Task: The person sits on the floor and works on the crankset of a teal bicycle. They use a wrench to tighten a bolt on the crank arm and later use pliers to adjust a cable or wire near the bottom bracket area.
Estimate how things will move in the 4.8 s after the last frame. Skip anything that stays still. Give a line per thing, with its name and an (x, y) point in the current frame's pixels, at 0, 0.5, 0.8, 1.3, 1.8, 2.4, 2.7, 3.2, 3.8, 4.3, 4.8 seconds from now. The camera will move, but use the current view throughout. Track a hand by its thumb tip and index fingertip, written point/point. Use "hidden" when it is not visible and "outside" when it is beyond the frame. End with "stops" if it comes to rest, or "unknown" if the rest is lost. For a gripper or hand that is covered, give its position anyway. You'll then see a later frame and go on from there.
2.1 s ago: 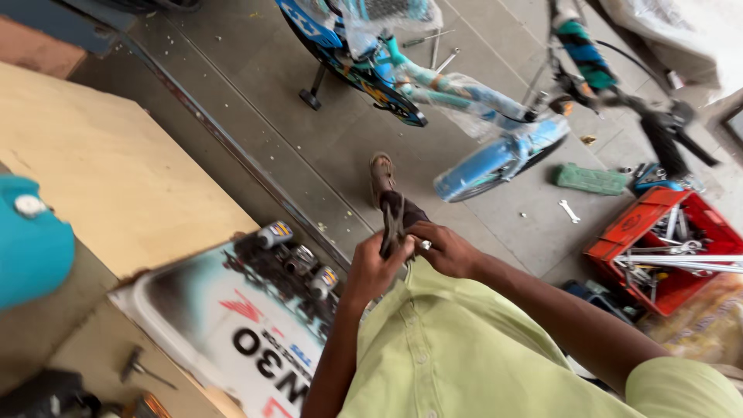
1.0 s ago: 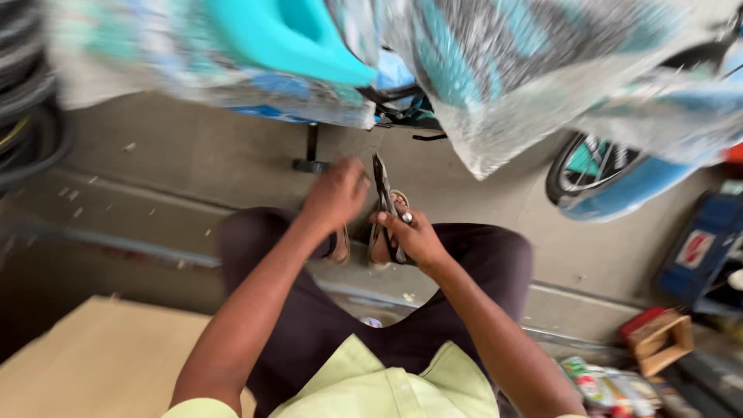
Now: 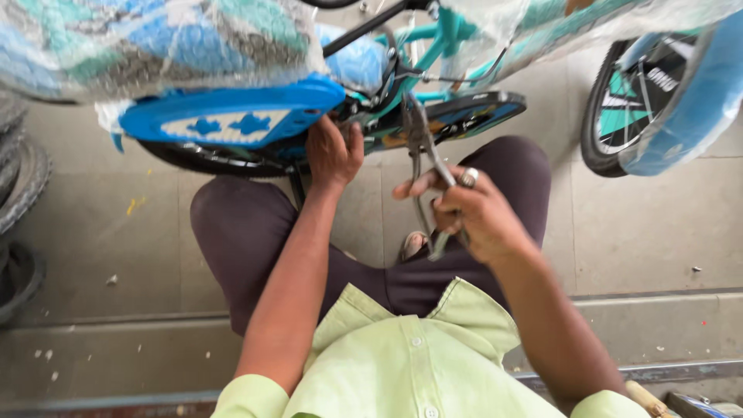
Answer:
steel combination pliers: (424, 151) (426, 80) (429, 93) (434, 105) (419, 93) (403, 174) (391, 172) (391, 165) (394, 166) (430, 175) (439, 178)
silver ring wrench: (454, 215) (446, 87) (451, 99) (461, 120) (449, 119) (430, 226) (394, 233) (387, 230) (379, 237) (461, 250) (479, 243)
left hand: (354, 123)/(324, 100) (354, 127)/(341, 102) (352, 132)/(343, 108) (357, 131)/(348, 105) (359, 135)/(351, 104) (359, 122)/(350, 108) (360, 122)/(349, 107) (360, 119)/(349, 107) (356, 120)/(344, 114) (348, 121)/(335, 115) (345, 119)/(339, 124)
right hand: (444, 204)/(421, 194) (438, 101)/(430, 114) (443, 111)/(434, 126) (453, 136)/(437, 147) (438, 132)/(429, 132) (425, 212)/(404, 200) (400, 216)/(386, 197) (395, 209)/(383, 190) (408, 172)/(384, 200) (448, 181)/(433, 217) (456, 182)/(446, 222)

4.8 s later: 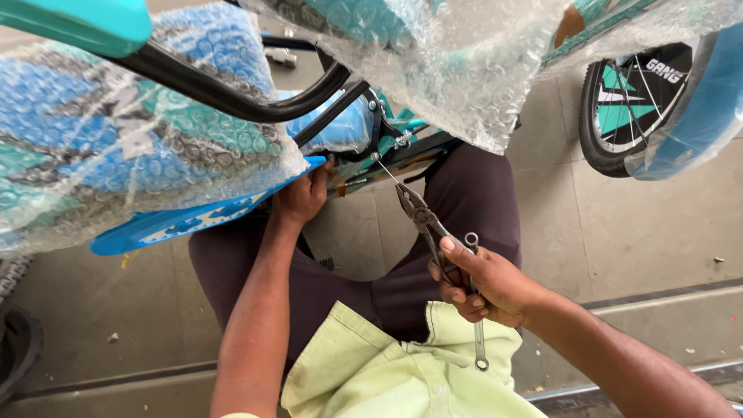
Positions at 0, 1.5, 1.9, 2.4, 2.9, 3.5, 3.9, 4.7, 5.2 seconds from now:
steel combination pliers: (431, 232) (442, 239) (455, 228) (454, 227) (442, 228) (433, 214) (430, 210) (425, 212) (425, 217)
silver ring wrench: (477, 304) (487, 307) (501, 294) (496, 293) (477, 295) (472, 287) (470, 282) (462, 297) (464, 300)
left hand: (329, 165)/(325, 169) (330, 163)/(325, 164) (333, 150)/(335, 135) (385, 177)/(350, 149) (410, 172)/(433, 164) (454, 197)/(457, 237) (436, 187)/(455, 213) (450, 184)/(428, 219) (449, 194)/(430, 222)
right hand: (448, 238)/(441, 278) (455, 252)/(450, 288) (470, 236)/(462, 281) (470, 240)/(458, 277) (457, 241)/(443, 276) (454, 237)/(448, 269) (481, 216)/(448, 275) (484, 222)/(446, 284) (480, 227)/(446, 286)

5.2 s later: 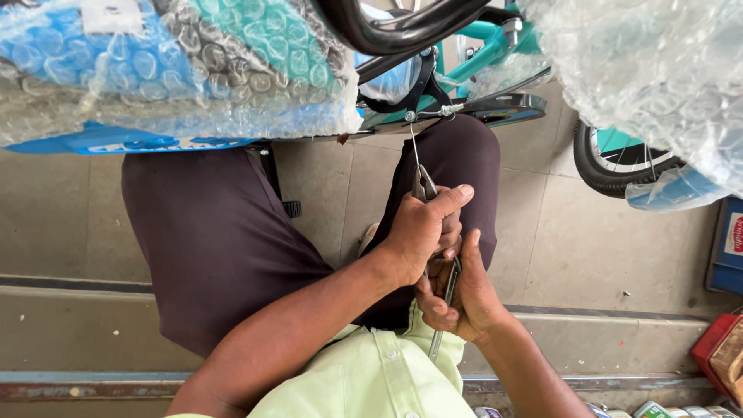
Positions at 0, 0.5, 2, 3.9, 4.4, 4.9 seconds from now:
steel combination pliers: (427, 207) (469, 256) hidden hidden hidden hidden
silver ring wrench: (446, 308) (465, 319) hidden hidden hidden hidden
left hand: (468, 190)/(436, 217) (503, 233)/(484, 259) (361, 56)/(311, 16) (357, 73)/(345, 47) (354, 70)/(342, 48) (351, 62)/(341, 39)
right hand: (483, 231)/(429, 288) (490, 254)/(432, 283) (460, 196)/(462, 189) unknown

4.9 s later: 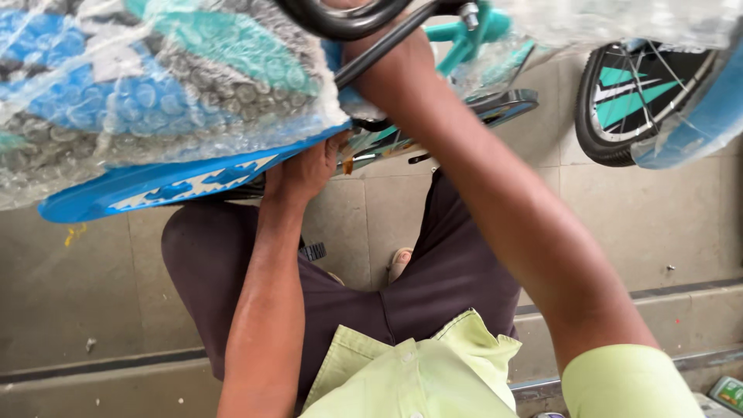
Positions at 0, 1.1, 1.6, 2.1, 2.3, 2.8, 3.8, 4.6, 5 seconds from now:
steel combination pliers: hidden (477, 245) (489, 255) (541, 211) (641, 230) (414, 280) (384, 206) (375, 204) (368, 208)
silver ring wrench: hidden hidden (502, 280) (559, 252) (632, 271) (430, 287) (411, 264) (389, 260) (384, 265)
left hand: (340, 131)/(327, 113) (301, 130)/(293, 125) (306, 118)/(296, 110) (305, 128)/(296, 125) (305, 131)/(296, 127) (319, 118)/(306, 111) (330, 121)/(321, 114) stops

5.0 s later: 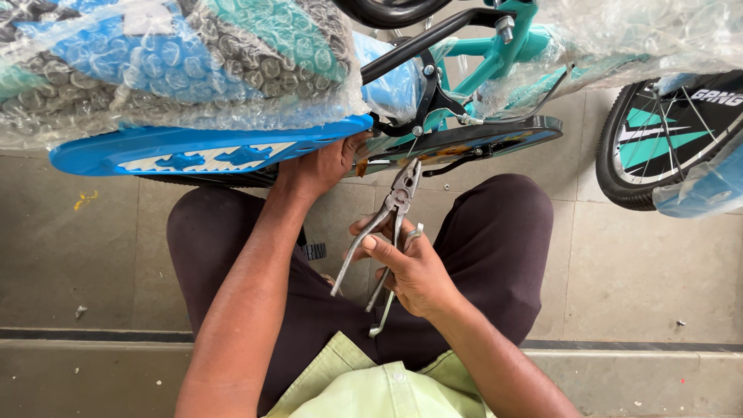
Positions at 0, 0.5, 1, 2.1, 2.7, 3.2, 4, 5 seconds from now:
steel combination pliers: (389, 221) (385, 218) (389, 210) (386, 203) (393, 205) (395, 207) (429, 221) (460, 234)
silver ring wrench: (396, 281) (397, 279) (395, 268) (389, 249) (391, 254) (385, 259) (443, 289) (508, 309)
left hand: (367, 129)/(360, 122) (367, 129)/(360, 123) (365, 130)/(358, 122) (366, 130)/(357, 125) (364, 132)/(359, 127) (368, 130)/(360, 125) (353, 123)/(341, 120) (339, 138)/(338, 121)
right hand: (369, 240)/(366, 227) (370, 235)/(361, 216) (371, 227)/(359, 214) (364, 214)/(368, 214) (375, 213)/(367, 211) (380, 217)/(373, 207) (446, 213)/(415, 246) (475, 221)/(462, 268)

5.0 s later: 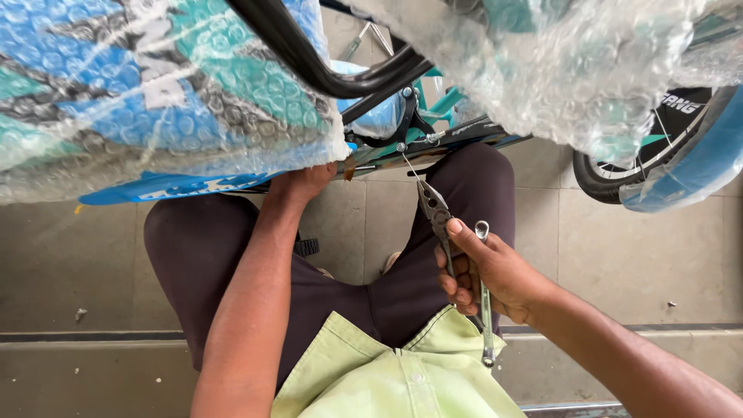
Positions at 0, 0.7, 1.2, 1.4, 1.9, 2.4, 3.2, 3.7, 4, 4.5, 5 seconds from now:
steel combination pliers: (441, 230) (443, 231) (440, 225) (440, 226) (430, 219) (419, 228) (419, 231) (416, 236) (412, 240) (409, 245) (413, 253)
silver ring wrench: (485, 295) (484, 294) (475, 290) (471, 289) (459, 295) (447, 299) (446, 292) (437, 292) (432, 297) (417, 306) (410, 312)
left hand: (331, 145)/(329, 129) (366, 165)/(346, 147) (417, 168)/(459, 189) (423, 166)/(461, 185) (445, 181)/(446, 220) (443, 197)/(435, 226) (444, 211)/(432, 243) (436, 222)/(428, 252) (433, 226)/(428, 256) (429, 226)/(425, 255) (432, 229)/(423, 249)
right hand: (454, 218)/(445, 261) (452, 219)/(444, 262) (452, 215)/(439, 254) (453, 212)/(437, 254) (438, 220)/(430, 260) (451, 217)/(411, 262) (462, 218)/(413, 263) (450, 223)/(399, 271) (450, 236)/(397, 257) (428, 274)/(405, 306) (429, 280)/(405, 283)

